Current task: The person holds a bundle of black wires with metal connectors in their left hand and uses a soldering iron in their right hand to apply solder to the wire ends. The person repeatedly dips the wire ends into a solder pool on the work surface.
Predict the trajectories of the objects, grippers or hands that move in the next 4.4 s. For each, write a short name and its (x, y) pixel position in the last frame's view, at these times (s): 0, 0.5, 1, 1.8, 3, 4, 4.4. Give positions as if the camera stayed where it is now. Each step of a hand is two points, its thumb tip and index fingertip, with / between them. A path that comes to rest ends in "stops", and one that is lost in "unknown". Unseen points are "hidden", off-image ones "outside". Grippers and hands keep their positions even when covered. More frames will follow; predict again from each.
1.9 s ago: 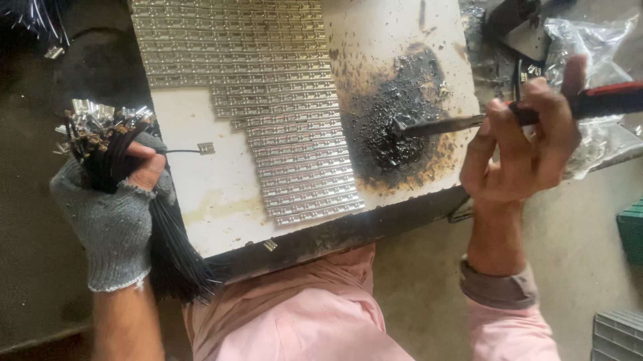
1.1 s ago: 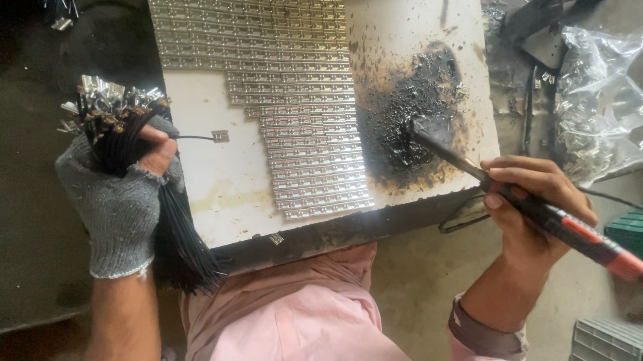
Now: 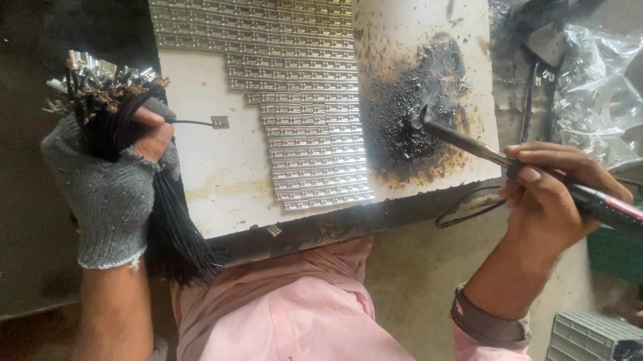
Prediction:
bundle of black wires with metal connectors: (123, 142) (122, 147) (134, 142) (62, 157) (89, 117) (125, 131) (132, 134)
soldering iron: (532, 175) (526, 170) (517, 159) (525, 168) (525, 162) (525, 155) (528, 153)
left hand: (170, 114)/(159, 120) (169, 118)/(161, 122) (163, 116)/(158, 110) (80, 108)/(78, 95) (124, 85)/(134, 82) (179, 117)/(166, 112) (181, 121)/(169, 118)
right hand: (532, 164)/(531, 154) (530, 157)/(528, 147) (531, 164)/(526, 157) (537, 160)/(527, 156) (541, 152)/(530, 152) (550, 149)/(541, 153) (555, 147)/(540, 149)

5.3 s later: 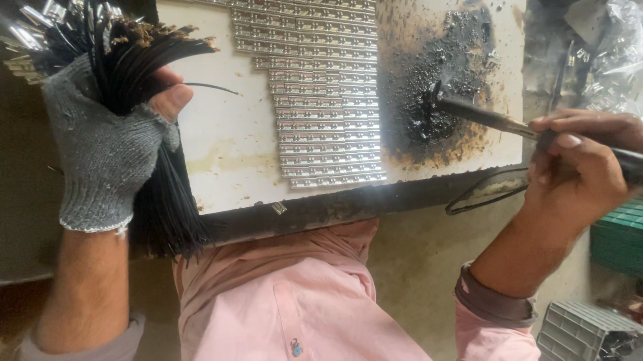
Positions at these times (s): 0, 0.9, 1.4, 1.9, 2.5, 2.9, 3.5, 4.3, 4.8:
bundle of black wires with metal connectors: (131, 100) (128, 109) (128, 109) (128, 111) (154, 177) (178, 190) (175, 192) (173, 193) (174, 199)
soldering iron: (551, 141) (550, 144) (552, 141) (555, 141) (554, 143) (556, 141) (562, 140) stops
left hand: (184, 85)/(171, 85) (181, 96)/(167, 91) (174, 94)/(170, 89) (175, 93)/(171, 87) (192, 148)/(187, 152) (211, 166)/(208, 166) (206, 167)/(205, 164) (210, 169)/(206, 163) (212, 180)/(211, 176)
right hand: (574, 134)/(564, 138) (579, 136)/(565, 137) (583, 140)/(569, 144) (582, 137)/(566, 144) (585, 144)/(567, 152) (586, 141)/(568, 142) (596, 139)/(576, 146) (599, 142)/(577, 141) (601, 142)/(576, 140)

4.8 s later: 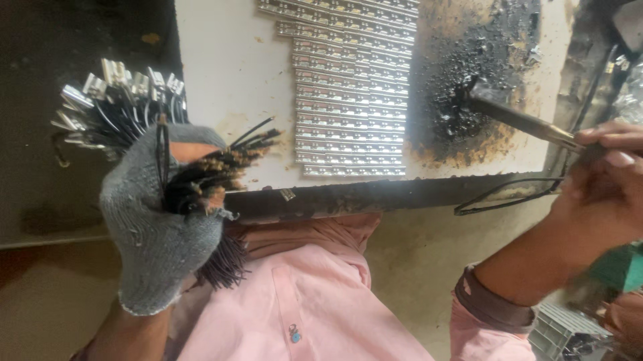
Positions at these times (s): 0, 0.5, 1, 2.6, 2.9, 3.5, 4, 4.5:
bundle of black wires with metal connectors: (173, 178) (198, 198) (199, 196) (221, 188) (224, 186) (225, 185) (224, 184) (88, 155)
soldering iron: (589, 153) (574, 137) (595, 153) hidden (467, 215) (429, 243) (539, 155) (586, 162)
left hand: (217, 161)/(216, 156) (241, 197)/(245, 182) (244, 195)/(234, 187) (263, 187)/(257, 187) (267, 190)/(262, 179) (264, 187)/(261, 172) (261, 185)/(258, 172) (119, 147)/(126, 143)
right hand: (628, 161)/(601, 156) (616, 156)/(595, 155) (633, 153)/(617, 156) unknown

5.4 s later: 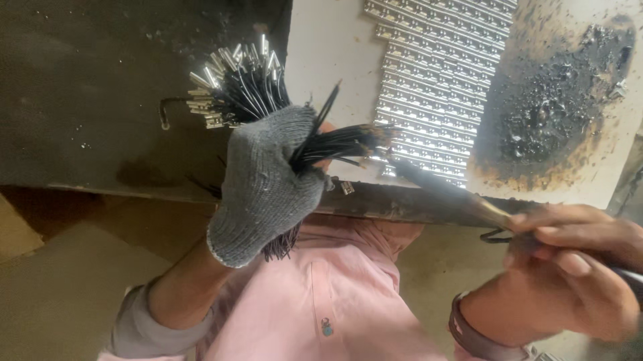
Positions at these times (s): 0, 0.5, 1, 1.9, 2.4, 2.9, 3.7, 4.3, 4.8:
bundle of black wires with metal connectors: (286, 140) (298, 141) (297, 144) (277, 135) (278, 134) (276, 134) (295, 131) (305, 131) (305, 133)
soldering iron: (522, 231) (498, 223) (620, 189) (615, 202) (540, 211) (538, 217) (512, 206) (504, 207) (557, 204)
left hand: (327, 146)/(330, 141) (338, 154)/(333, 141) (329, 154)/(325, 149) (312, 132)/(309, 124) (329, 134)/(322, 127) (327, 136)/(315, 136) (338, 142)/(338, 124) (354, 152)/(341, 125) (349, 150)/(341, 125)
right hand: (564, 236)/(571, 233) (516, 217)/(527, 229) (642, 229)/(638, 227) (642, 223)/(642, 207) (582, 221)/(587, 224) (577, 227)/(577, 231) (553, 216)/(555, 211) (528, 220)/(531, 204) (582, 223)/(593, 203)

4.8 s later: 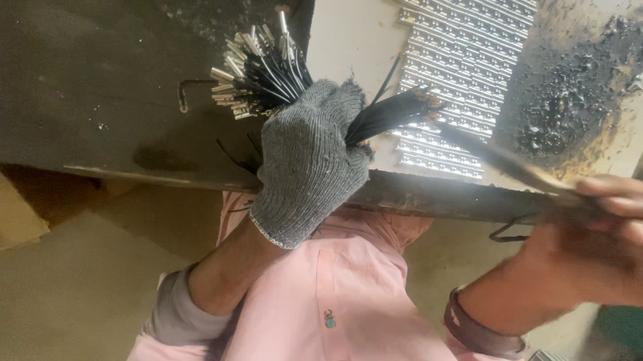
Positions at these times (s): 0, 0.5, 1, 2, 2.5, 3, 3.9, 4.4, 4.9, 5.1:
bundle of black wires with metal connectors: (321, 120) (273, 124) (235, 115) (313, 106) (313, 107) (309, 107) (270, 116) (282, 116) (307, 110) (310, 108)
soldering iron: (573, 197) (599, 220) outside (536, 186) (514, 195) outside outside outside (579, 202) (531, 192)
left hand: (366, 138)/(359, 112) (291, 112)/(298, 99) (264, 93)/(265, 99) (360, 120)/(356, 107) (360, 124)/(353, 107) (349, 114)/(351, 103) (318, 102)/(305, 99) (324, 103)/(317, 103) (344, 122)/(344, 111) (357, 122)/(348, 110)
right hand: (598, 215)/(609, 196) outside/(638, 234) outside (544, 187)/(575, 187) (537, 196)/(532, 184) outside outside outside (609, 219)/(624, 219) (540, 192)/(566, 199)

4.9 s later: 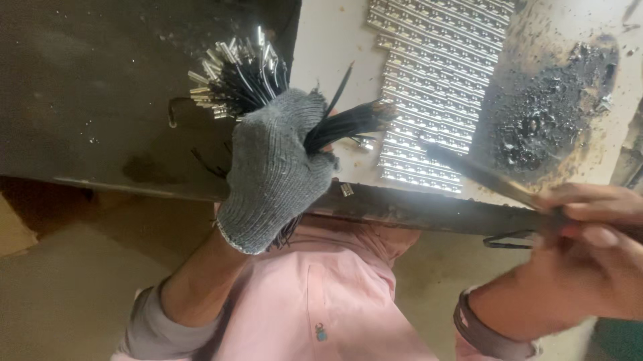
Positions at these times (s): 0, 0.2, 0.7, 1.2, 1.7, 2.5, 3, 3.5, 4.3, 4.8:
bundle of black wires with metal connectors: (291, 125) (295, 124) (300, 124) (290, 127) (162, 81) (298, 113) (300, 111) (296, 118) (306, 127) (306, 128)
soldering iron: (553, 215) (502, 205) (477, 234) (633, 197) (631, 217) (579, 206) (530, 183) (528, 184) (516, 182) (497, 192)
left hand: (328, 137)/(326, 127) (340, 137)/(330, 125) (342, 144)/(337, 127) (324, 136)/(324, 131) (191, 77)/(188, 94) (349, 119)/(343, 106) (342, 129)/(331, 116) (340, 138)/(330, 119) (351, 152)/(341, 120) (355, 147)/(341, 123)
right hand: (581, 232)/(594, 231) (511, 205)/(532, 211) (473, 223)/(463, 210) outside outside (602, 228)/(607, 225) (554, 182)/(570, 182) (559, 188)/(567, 185) (553, 190)/(552, 186) (526, 192)/(524, 185)

